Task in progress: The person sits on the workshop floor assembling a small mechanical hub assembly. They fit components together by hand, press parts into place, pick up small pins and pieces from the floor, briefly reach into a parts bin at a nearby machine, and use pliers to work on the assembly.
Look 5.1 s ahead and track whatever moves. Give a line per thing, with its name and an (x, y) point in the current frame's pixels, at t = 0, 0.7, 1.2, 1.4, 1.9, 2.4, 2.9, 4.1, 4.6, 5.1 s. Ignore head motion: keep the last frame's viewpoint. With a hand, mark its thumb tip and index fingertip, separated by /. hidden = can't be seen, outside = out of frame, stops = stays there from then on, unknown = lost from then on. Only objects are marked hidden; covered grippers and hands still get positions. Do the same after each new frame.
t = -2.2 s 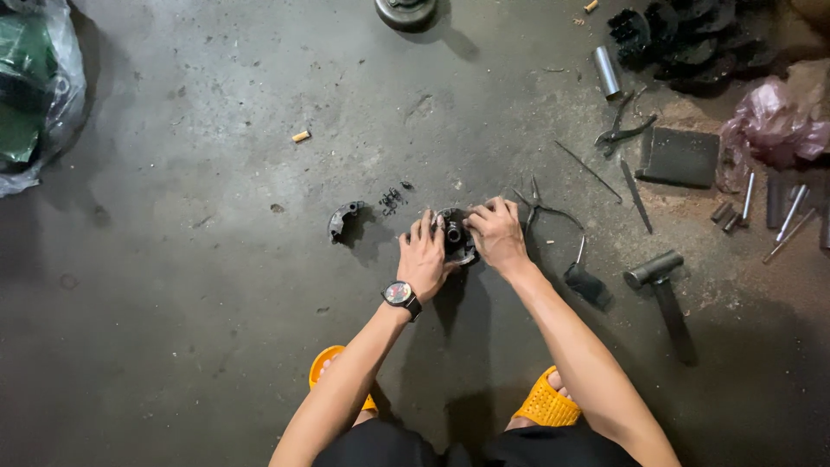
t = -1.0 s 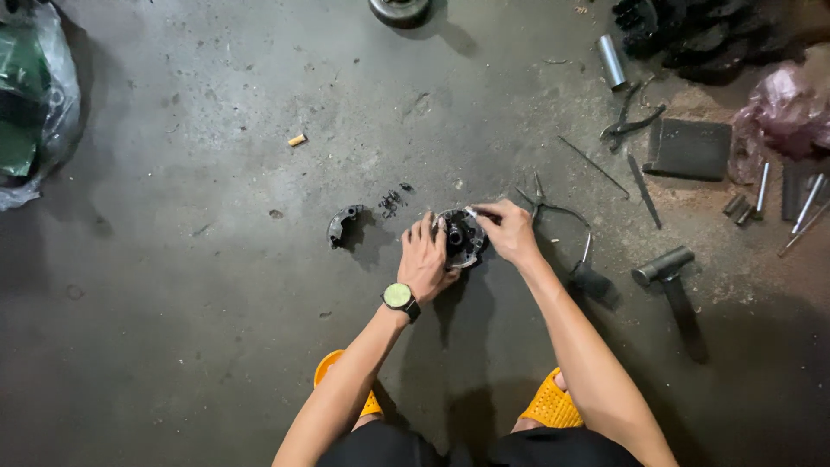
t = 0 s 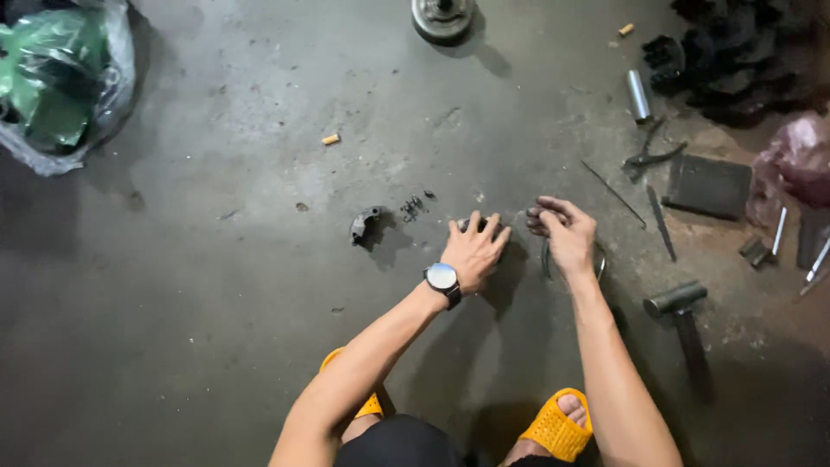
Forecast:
round metal clutch hub assembly: (485, 231) (482, 236) (482, 236) (482, 236) (482, 236) (482, 236) (478, 247) (472, 246) (479, 237) (479, 237)
left hand: (486, 270)/(503, 227) (374, 216)/(368, 199) (392, 202)/(393, 191) (402, 211)/(407, 201) (413, 207)/(411, 197) (455, 260)/(458, 254) (455, 262)/(458, 254) (453, 260)/(448, 256) (450, 256)/(448, 253) (449, 254)/(447, 254)
right hand: (544, 211)/(540, 200) (407, 217)/(404, 200) (419, 216)/(421, 205) (436, 206)/(435, 198) (430, 219)/(425, 206) (509, 202)/(509, 198) (483, 225)/(482, 219) (477, 233)/(479, 226) (463, 256)/(466, 252) (465, 254)/(467, 249)

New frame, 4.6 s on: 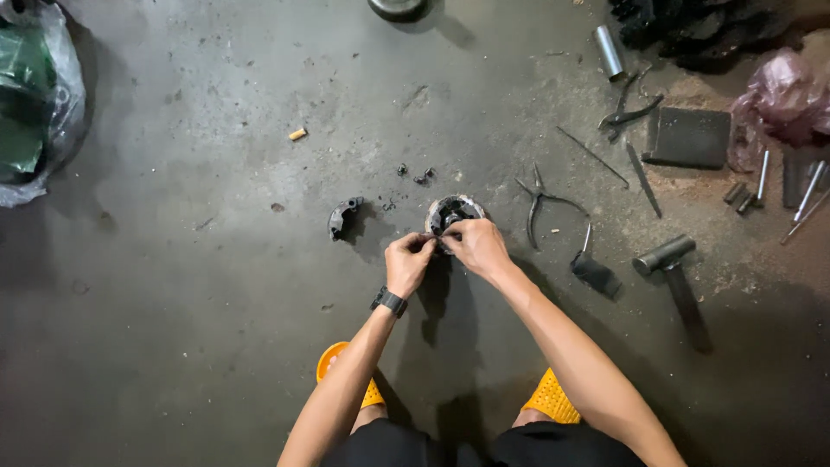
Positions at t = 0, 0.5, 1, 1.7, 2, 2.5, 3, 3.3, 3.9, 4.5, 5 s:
needle-nose pliers: (542, 200) (542, 200) (542, 200) (533, 194) (515, 221) (467, 235) (462, 244) (459, 243) (467, 240) (529, 184) (546, 188)
curved clutch shoe: (341, 215) (341, 215) (341, 215) (341, 215) (341, 215) (341, 215) (341, 215) (341, 215) (341, 215) (341, 215) (370, 191)
left hand: (431, 240)/(429, 237) (430, 238)/(428, 237) (430, 238)/(427, 238) (441, 241)/(436, 239) (438, 243)/(436, 238) (438, 243)/(437, 239) (439, 243)/(438, 239) (438, 245)/(439, 239) (439, 243)/(435, 239) (438, 233)/(434, 230) (381, 188)/(377, 182)
right hand: (444, 239)/(446, 233) (445, 236)/(447, 231) (446, 236)/(448, 232) (529, 208)/(547, 190) (512, 229)/(501, 224) (462, 253)/(465, 243) (462, 267)/(469, 262) (459, 266)/(466, 262) (468, 260)/(474, 257) (531, 194)/(553, 173) (609, 118)/(640, 120)

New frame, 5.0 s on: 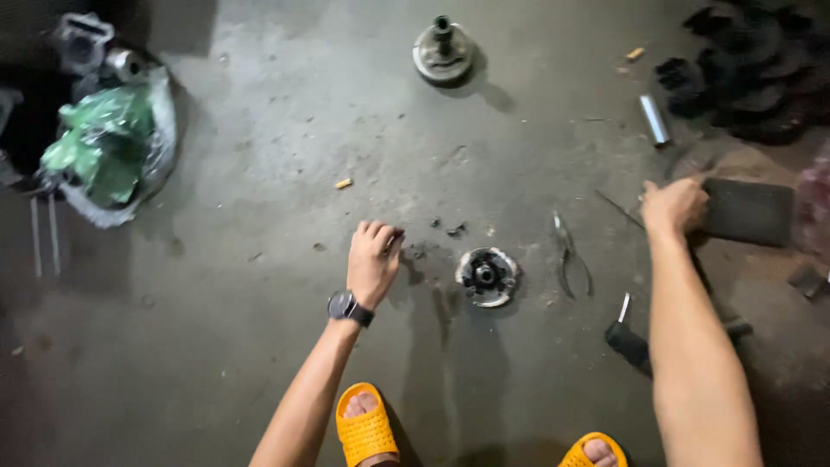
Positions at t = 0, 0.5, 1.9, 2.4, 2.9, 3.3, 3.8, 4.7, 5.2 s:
slip-joint pliers: (673, 179) (771, 228) hidden hidden (590, 337) stops
curved clutch shoe: (392, 240) (437, 249) (411, 275) (409, 329) (322, 275) hidden hidden hidden hidden
curved clutch shoe: hidden (367, 256) (367, 256) (363, 268) (405, 274) hidden hidden hidden hidden
left hand: (401, 238)/(399, 233) (417, 253)/(416, 253) (407, 285)/(405, 266) (414, 328)/(421, 316) (303, 272)/(326, 265) (519, 227)/(536, 169) (545, 205)/(562, 143) (547, 213)/(559, 147) (528, 229)/(543, 195)
right hand: (648, 182)/(682, 186) (767, 204)/(791, 201) (418, 294)/(415, 255) (375, 265)/(358, 256) (411, 285)/(409, 277) (579, 271)/(573, 263) (820, 95)/(806, 64) outside (648, 273)/(609, 280)

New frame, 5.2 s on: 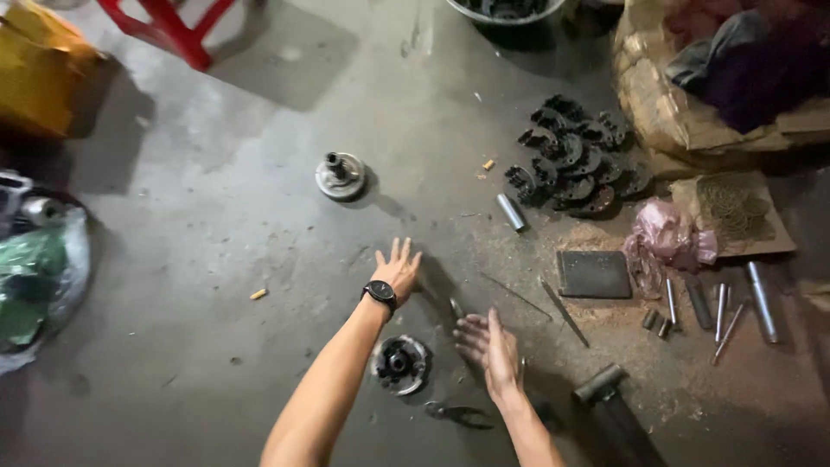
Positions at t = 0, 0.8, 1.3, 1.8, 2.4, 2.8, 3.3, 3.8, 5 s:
round metal clutch hub assembly: (401, 365) (401, 365) (401, 365) (401, 365) (401, 365) (401, 365) (401, 365) (401, 365) (401, 311)
needle-nose pliers: (458, 311) (464, 275) stops
slip-joint pliers: (454, 414) (454, 414) (454, 414) (468, 323) (413, 328) (367, 310) (361, 307) (370, 305) (398, 297)
left hand: (408, 283)/(417, 251) (316, 294)/(311, 286) (342, 309)/(338, 305) (340, 310)/(335, 303) (348, 306)/(342, 300) (358, 286)/(362, 278) (365, 291)/(363, 285) (373, 291)/(367, 286) (372, 307)/(370, 302)
right hand: (496, 309)/(469, 320) (466, 289)/(476, 278) (472, 306)/(474, 301) (473, 314)/(481, 312) (431, 320)/(420, 328) (385, 305)/(399, 320) (380, 308)/(392, 313) (391, 298)/(403, 316) (415, 301)/(420, 294)

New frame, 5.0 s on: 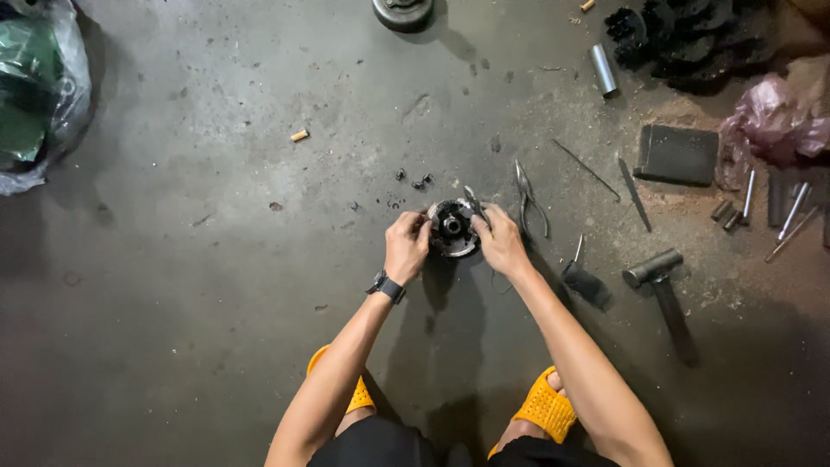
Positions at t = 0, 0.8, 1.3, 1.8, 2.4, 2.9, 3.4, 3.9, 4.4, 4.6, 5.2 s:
round metal clutch hub assembly: (453, 228) (451, 253) (452, 248) (449, 249) (449, 250) (450, 250) (451, 250) (447, 250) (450, 247) (454, 228) (454, 228)
slip-joint pliers: (477, 209) (497, 230) (479, 245) (471, 245) (474, 240) (476, 240) (472, 240) (460, 205) (474, 223) (474, 241) (564, 181)
left hand: (427, 221)/(424, 215) (449, 219)/(448, 216) (448, 228)/(450, 219) (445, 230)/(450, 223) (444, 231)/(449, 223) (444, 230)/(449, 222) (443, 232)/(448, 220) (451, 281)/(423, 232) (438, 280)/(421, 254) (426, 231)/(415, 208) (384, 203)/(381, 197)
right hand: (476, 218)/(480, 210) (500, 236)/(497, 248) (484, 236)/(475, 244) (473, 233)/(470, 249) (471, 227)/(473, 247) (468, 227)/(479, 242) (470, 230)/(478, 249) (463, 210)/(468, 218) (480, 230)/(484, 233) (482, 245)/(484, 250) (546, 185)/(547, 183)

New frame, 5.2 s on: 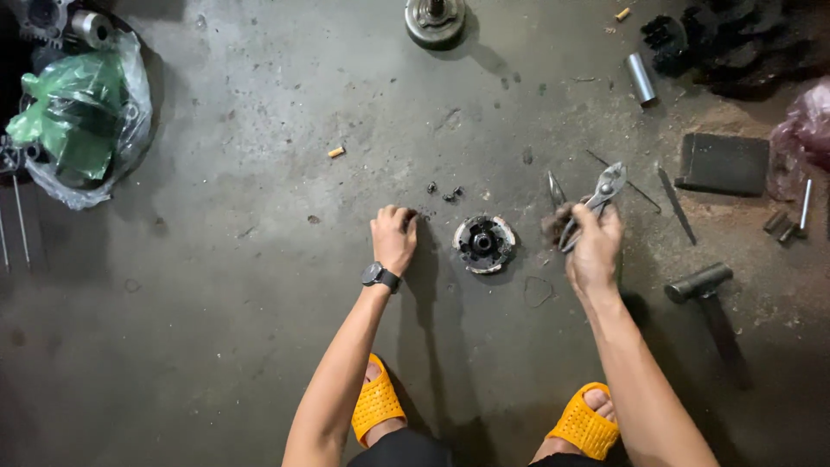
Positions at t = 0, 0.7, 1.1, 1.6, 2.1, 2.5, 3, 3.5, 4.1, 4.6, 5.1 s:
slip-joint pliers: (597, 201) (512, 210) (521, 248) (487, 254) (485, 253) (487, 259) (513, 251) (505, 260) (506, 261) (496, 253) (500, 248)
left hand: (413, 220)/(410, 214) (454, 272)/(454, 274) (445, 241)/(446, 238) (468, 245)/(467, 242) (474, 251)/(468, 245) (477, 255)/(470, 251) (469, 225)/(467, 223) (474, 224)/(470, 220) (471, 239)/(470, 228) stops
right hand: (578, 205)/(579, 203) (509, 219)/(507, 221) (518, 256)/(515, 269) (489, 261)/(500, 279) (489, 261)/(497, 277) (492, 264)/(498, 283) (515, 253)/(506, 272) (507, 257)/(499, 275) (507, 258)/(502, 262) (500, 242)/(497, 257) (496, 233)/(503, 252)

